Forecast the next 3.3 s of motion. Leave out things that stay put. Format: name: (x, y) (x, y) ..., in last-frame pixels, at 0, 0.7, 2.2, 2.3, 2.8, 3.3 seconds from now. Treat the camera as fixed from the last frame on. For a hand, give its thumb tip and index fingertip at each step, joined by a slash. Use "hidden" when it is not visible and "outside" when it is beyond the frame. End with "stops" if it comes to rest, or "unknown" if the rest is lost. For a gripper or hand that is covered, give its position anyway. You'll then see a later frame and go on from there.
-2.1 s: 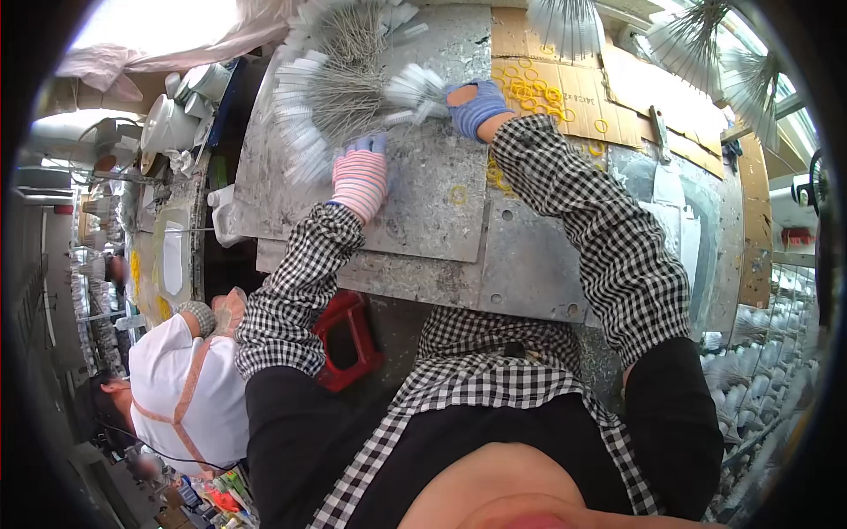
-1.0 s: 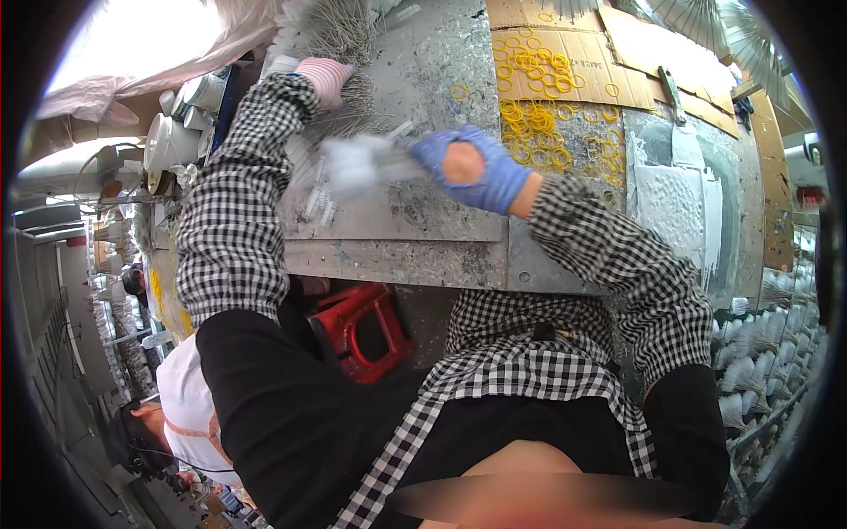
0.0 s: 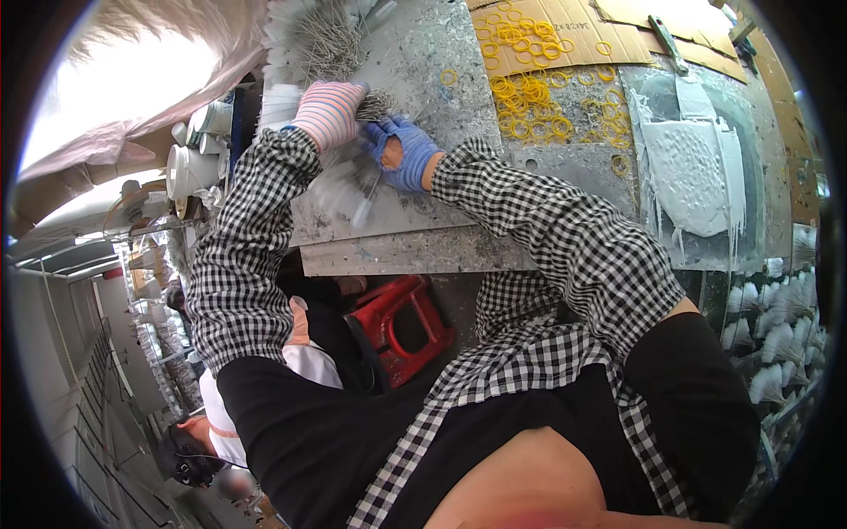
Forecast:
bundle of white-bristled wire brushes: (347, 143) (291, 153) (568, 228) (563, 242) (552, 197) (584, 169)
left hand: (351, 124)/(355, 99) (252, 111)/(242, 92) (599, 169)/(527, 81) (589, 165)/(514, 107) (546, 117)/(579, 106) (622, 146)/(641, 133)
right hand: (382, 161)/(361, 133) (421, 133)/(403, 104) (548, 275)/(519, 112) (540, 287)/(498, 142) (530, 189)/(534, 167) (542, 175)/(550, 154)

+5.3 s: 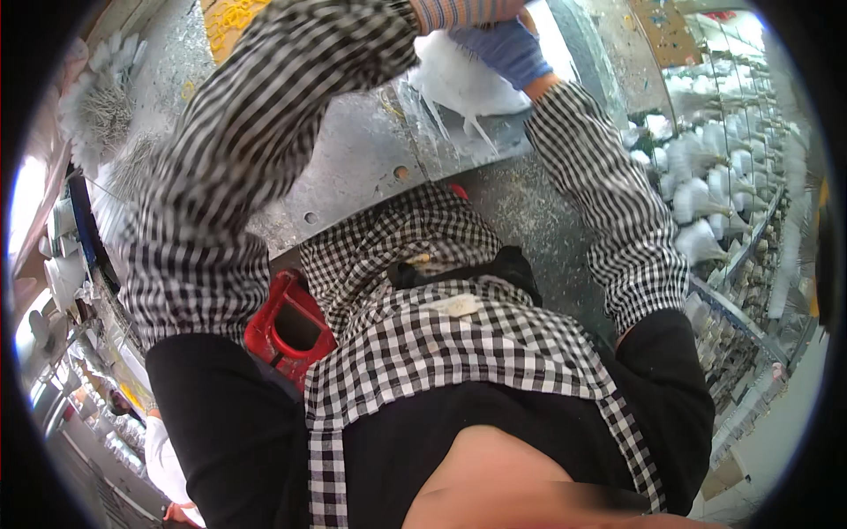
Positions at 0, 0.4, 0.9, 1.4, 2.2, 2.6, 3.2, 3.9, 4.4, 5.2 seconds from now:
bundle of white-bristled wire brushes: (457, 40) (447, 45) (455, 44) (435, 50) (458, 60) (460, 59) (469, 56) (418, 45) (201, 154) (208, 167)
left hand: outside outside outside outside outside outside outside (483, 54)/(488, 16) (262, 159)/(261, 158) (217, 96)/(228, 86)
right hand: (449, 34)/(438, 5) (440, 22)/(437, 6) (447, 15)/(451, 11) (416, 20)/(431, 19) (439, 12)/outside (438, 21)/outside (450, 13)/outside (393, 78)/(389, 29) (290, 71)/(284, 66) (241, 49)/(250, 31)

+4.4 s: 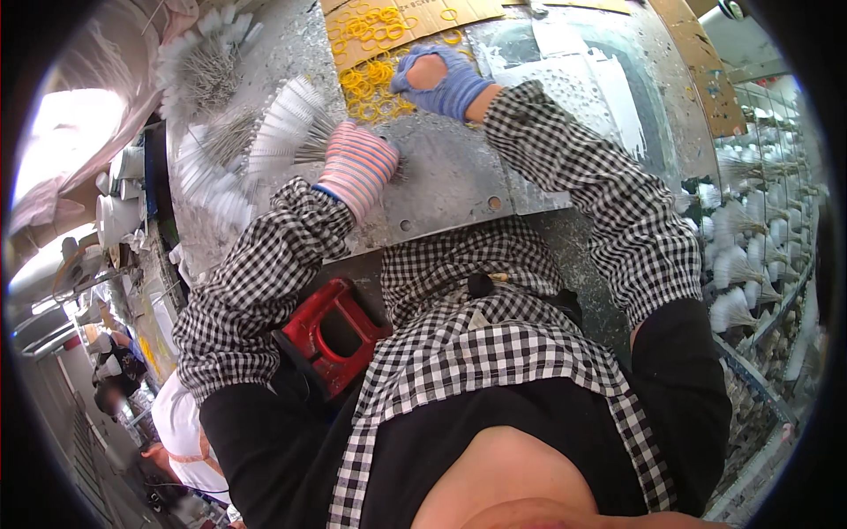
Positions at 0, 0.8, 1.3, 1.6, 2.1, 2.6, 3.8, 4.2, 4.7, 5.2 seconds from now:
bundle of white-bristled wire brushes: (315, 139) (347, 146) (376, 151) (398, 163) (412, 191) (398, 118) (424, 156) (411, 143) (430, 124) (481, 96)
yellow rubber band: hidden hidden hidden (431, 98) (355, 100) (298, 106) hidden (327, 92) (379, 45) hidden
left hand: (370, 160)/(369, 159) (375, 91)/(378, 87) (407, 97)/(405, 96) (447, 118)/(441, 111) (439, 150)/(451, 131) (396, 121)/(381, 98) (376, 171)/(409, 146) (371, 102)/(395, 99) (430, 75)/(441, 69) (509, 38)/(506, 36)
right hand: (408, 91)/(402, 85) (417, 62)/(422, 50) (482, 65)/(438, 86) (420, 130)/(411, 48) (429, 143)/(387, 102) (441, 120)/(457, 15) (543, 163)/(532, 155) (560, 129)/(551, 122) (496, 167)/(487, 150) (503, 133)/(514, 103)

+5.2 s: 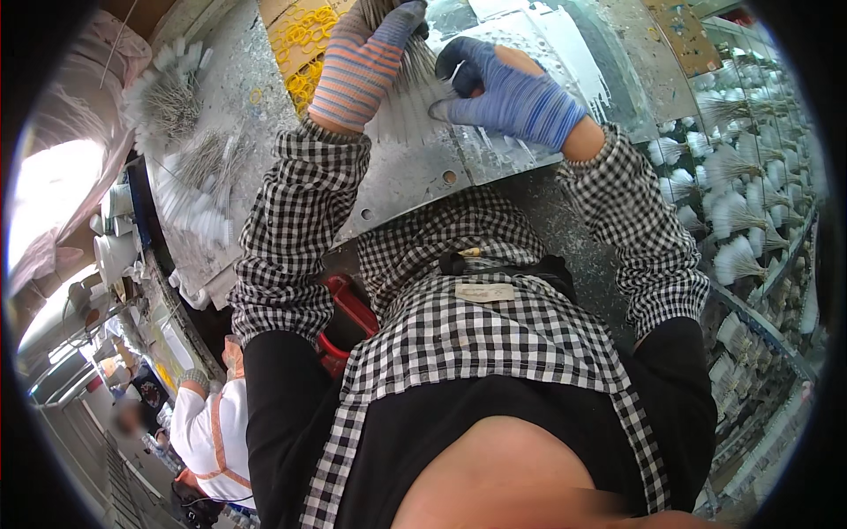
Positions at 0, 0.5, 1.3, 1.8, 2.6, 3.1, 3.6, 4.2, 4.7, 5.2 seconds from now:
bundle of white-bristled wire brushes: (408, 73) (460, 49) (524, 60) (532, 57) (270, 169) (269, 176) (271, 173) (318, 192) (335, 144) (369, 96)
yellow rubber band: hidden hidden (558, 45) (572, 53) hidden hidden hidden (242, 175) (262, 91) (316, 28)
left hand: (420, 8)/(421, 6) outside (534, 45)/(550, 26) (544, 49)/(559, 34) (259, 203)/(279, 172) (252, 213)/(267, 183) (240, 215)/(257, 185) (263, 174)/(282, 152) (326, 107)/(299, 87) (389, 92)/(370, 42)
right hand: (438, 105)/(450, 71) (462, 71)/(482, 41) (503, 72)/(511, 60) (510, 77)/(519, 66) (440, 182)/(429, 152) (424, 209)/(417, 187) (425, 208)/(419, 189) (450, 157)/(448, 140) (394, 171)/(403, 141) (431, 115)/(419, 110)

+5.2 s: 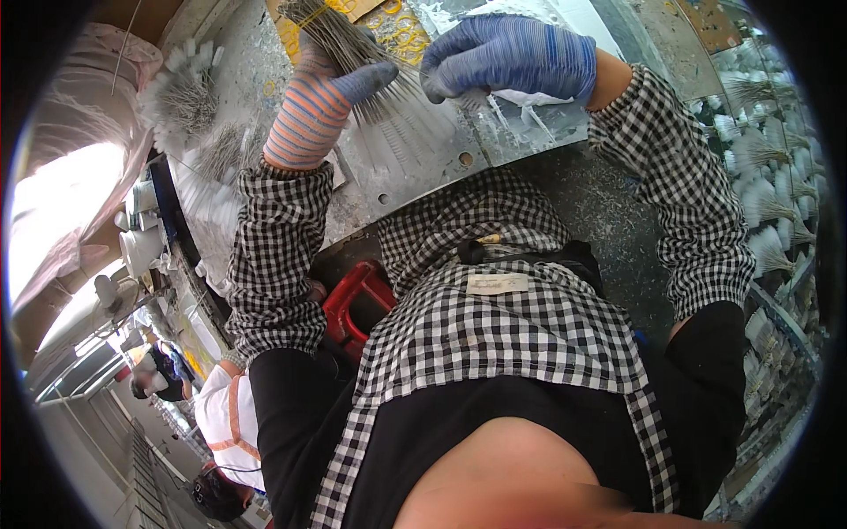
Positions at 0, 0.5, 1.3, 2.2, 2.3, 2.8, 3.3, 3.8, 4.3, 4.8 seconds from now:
bundle of white-bristled wire brushes: (373, 79) (391, 62) (513, 21) (519, 30) (540, 26) (385, 24) (314, 128) (340, 142) (346, 123) (409, 47)
yellow rubber band: (310, 16) (409, 2) (530, 14) (540, 24) (563, 23) (327, 8) (299, 86) (285, 148) (265, 86) outside
left hand: (393, 73)/(370, 24) (389, 45)/(375, 14) (508, 13)/outside (514, 26)/(530, 6) (527, 25)/(543, 5) (406, 23)/(386, 1) (283, 165)/(304, 138) (273, 163)/(305, 126) (331, 109)/(304, 60) (420, 10)/outside
right hand: (439, 94)/(429, 91) (440, 78)/(450, 63) (485, 34)/(484, 11) (499, 50)/(495, 33) (515, 51)/(509, 33) (511, 35)/(525, 15) (482, 107)/(484, 92) (477, 99)/(476, 86) (420, 125)/(424, 102) (472, 84)/(467, 51)

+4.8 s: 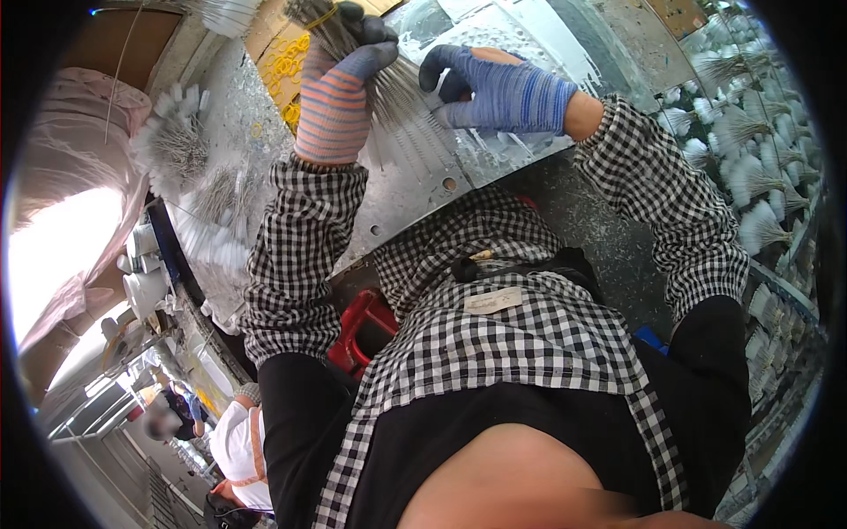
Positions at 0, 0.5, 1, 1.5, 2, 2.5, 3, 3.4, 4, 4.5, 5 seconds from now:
bundle of white-bristled wire brushes: (381, 86) (457, 52) (453, 40) (378, 143) (153, 201) (170, 183) (159, 196) (158, 204) (164, 216) (174, 189) (190, 114)
yellow rubber band: (320, 17) (506, 58) (509, 48) (313, 95) (151, 202) hidden hidden hidden hidden hidden hidden
left hand: (388, 50)/(364, 11) (493, 63)/(507, 37) (475, 58)/(499, 26) (354, 130)/(390, 117) (155, 194)/(151, 171) (122, 177)/(119, 169) (118, 190)/(121, 183) (117, 191)/(120, 198) (125, 197)/(121, 189) (140, 166)/(137, 160) (151, 88)/(151, 86)
right hand: (444, 112)/(436, 81) (461, 80)/(463, 59) (462, 79)/(461, 51) (358, 86)/(327, 55) (133, 276)/(118, 265) (120, 118)/(116, 107) (112, 169)/(117, 159) (118, 156)/(113, 151) (120, 161)/(113, 158) (121, 166)/(114, 165) (121, 72)/(108, 64)

